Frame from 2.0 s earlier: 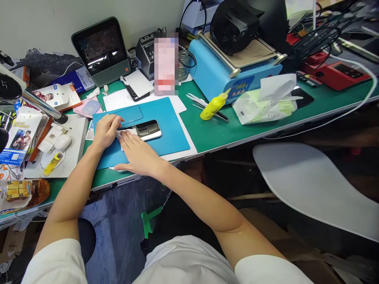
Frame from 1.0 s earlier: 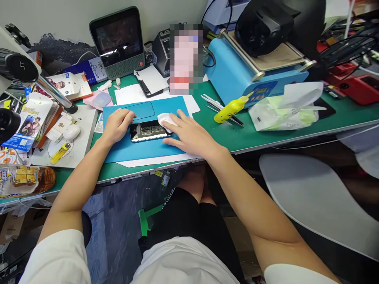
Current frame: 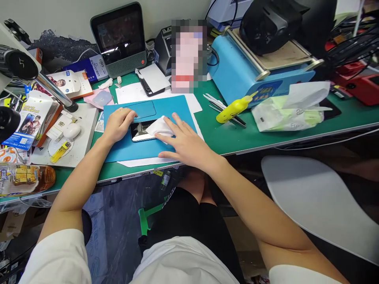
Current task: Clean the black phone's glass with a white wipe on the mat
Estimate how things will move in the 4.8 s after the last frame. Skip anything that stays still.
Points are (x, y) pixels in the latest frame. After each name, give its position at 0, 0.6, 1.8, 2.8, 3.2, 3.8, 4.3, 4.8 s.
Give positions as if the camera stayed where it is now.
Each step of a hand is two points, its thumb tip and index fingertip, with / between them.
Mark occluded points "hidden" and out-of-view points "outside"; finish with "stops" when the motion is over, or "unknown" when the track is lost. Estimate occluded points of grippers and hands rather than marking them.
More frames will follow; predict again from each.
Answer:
white wipe: (159, 127) (164, 126) (159, 128) (142, 118) (162, 117) (147, 132) (135, 124) (163, 117)
left hand: (134, 111)/(137, 120) (134, 111)/(137, 121) (136, 111)/(138, 121) (126, 105)/(131, 108) (129, 107)/(133, 112) stops
right hand: (160, 153)/(156, 134) (162, 151)/(159, 134) (157, 153)/(156, 137) (129, 144)/(137, 121) (151, 142)/(156, 123) (138, 165)/(142, 138) (122, 152)/(129, 128) (152, 142)/(159, 121)

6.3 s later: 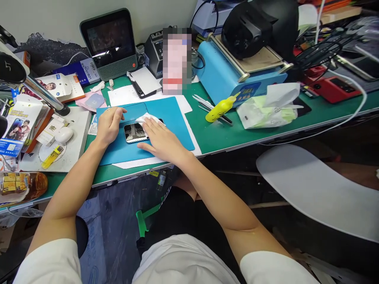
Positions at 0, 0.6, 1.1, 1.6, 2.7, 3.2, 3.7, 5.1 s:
white wipe: (146, 119) (160, 132) (129, 130) (133, 122) (159, 131) (129, 127) (152, 117) (131, 134)
left hand: (120, 109)/(127, 116) (121, 109)/(128, 116) (122, 109)/(128, 116) (121, 109)/(128, 116) (123, 110)/(129, 117) (120, 109)/(128, 116) (120, 109)/(127, 116) (127, 116)/(136, 118)
right hand: (135, 145)/(142, 123) (149, 161)/(155, 134) (120, 168)/(123, 138) (123, 150)/(127, 127) (146, 161)/(150, 137) (117, 156)/(123, 133) (142, 139)/(146, 121) (115, 170)/(125, 141)

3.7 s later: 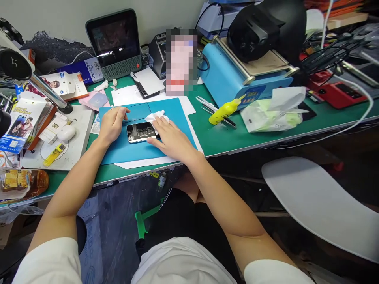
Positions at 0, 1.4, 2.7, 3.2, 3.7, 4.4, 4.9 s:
white wipe: (155, 118) (135, 134) (151, 123) (146, 123) (158, 120) (139, 137) (180, 114)
left hand: (123, 108)/(130, 115) (130, 115)/(139, 118) (142, 143)/(146, 120) (140, 142)/(146, 120) (139, 131)/(143, 118) (126, 113)/(125, 109) (128, 121)/(122, 107)
right hand: (145, 139)/(149, 121) (117, 170)/(127, 140) (139, 160)/(147, 129) (135, 153)/(142, 128) (140, 149)/(154, 125) (134, 170)/(135, 143) (175, 125)/(177, 111)

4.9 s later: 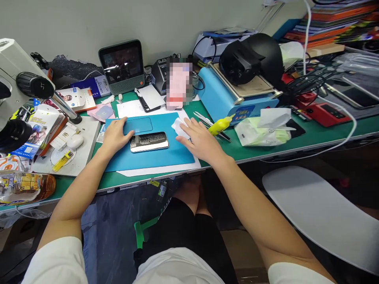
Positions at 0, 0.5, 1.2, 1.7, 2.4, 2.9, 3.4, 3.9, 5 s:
white wipe: (179, 127) (189, 124) stops
clear glass screen protector: (137, 125) (138, 129) (143, 127) (143, 127) (149, 138) (151, 136) (151, 139) stops
left hand: (132, 132)/(127, 119) (120, 125)/(122, 116) (117, 117)/(119, 116) (123, 118)/(130, 123) (144, 144)/(142, 138) (145, 145)/(139, 137) (147, 150)/(142, 140) (140, 152)/(140, 136) (141, 151)/(141, 137)
right hand: (175, 137)/(177, 124) (155, 118)/(153, 117) (159, 113)/(157, 113) (159, 118)/(159, 125) (166, 138)/(163, 142) (166, 142)/(163, 127) (164, 145)/(161, 129) stops

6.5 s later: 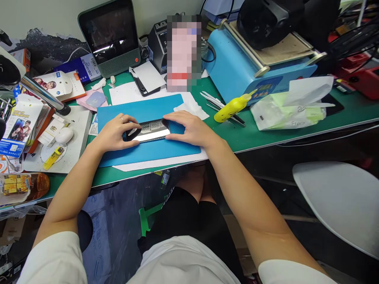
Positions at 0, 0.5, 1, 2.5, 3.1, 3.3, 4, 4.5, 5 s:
white wipe: (192, 108) (192, 108) (192, 108) (192, 108) (192, 108) (192, 108) (192, 108) (192, 108) (185, 111)
left hand: (139, 142)/(141, 130) (140, 142)/(142, 128) (122, 126)/(127, 123) (124, 127)/(126, 125) (135, 146)/(134, 124) (133, 145)/(130, 123) (136, 144)/(135, 126) stops
right hand: (165, 137)/(160, 118) (169, 130)/(162, 116) (173, 119)/(163, 117) (168, 133)/(161, 116) (165, 140)/(158, 116) (165, 139)/(159, 117) (166, 139)/(160, 118) (166, 139)/(160, 118) (184, 115)/(182, 111)

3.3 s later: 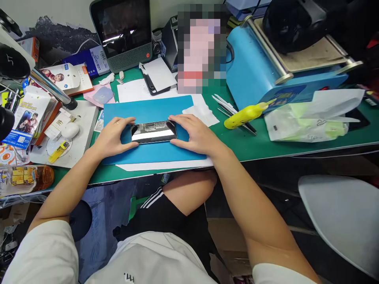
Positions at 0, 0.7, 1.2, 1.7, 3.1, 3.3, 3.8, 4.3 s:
white wipe: (201, 113) (201, 113) (201, 113) (194, 114) (149, 131) (152, 134) (145, 134) (140, 136)
left hand: (137, 145)/(136, 122) (141, 144)/(141, 126) (141, 145)/(142, 127) (140, 145)/(142, 124) (140, 146)/(140, 126) (141, 145)/(141, 126) (139, 145)/(140, 125) (124, 135)/(129, 130)
right hand: (171, 141)/(167, 118) (171, 142)/(167, 119) (172, 141)/(168, 119) (193, 119)/(191, 113) (136, 148)/(143, 135) (137, 153)/(145, 139) (132, 153)/(138, 139) (126, 156)/(132, 138)

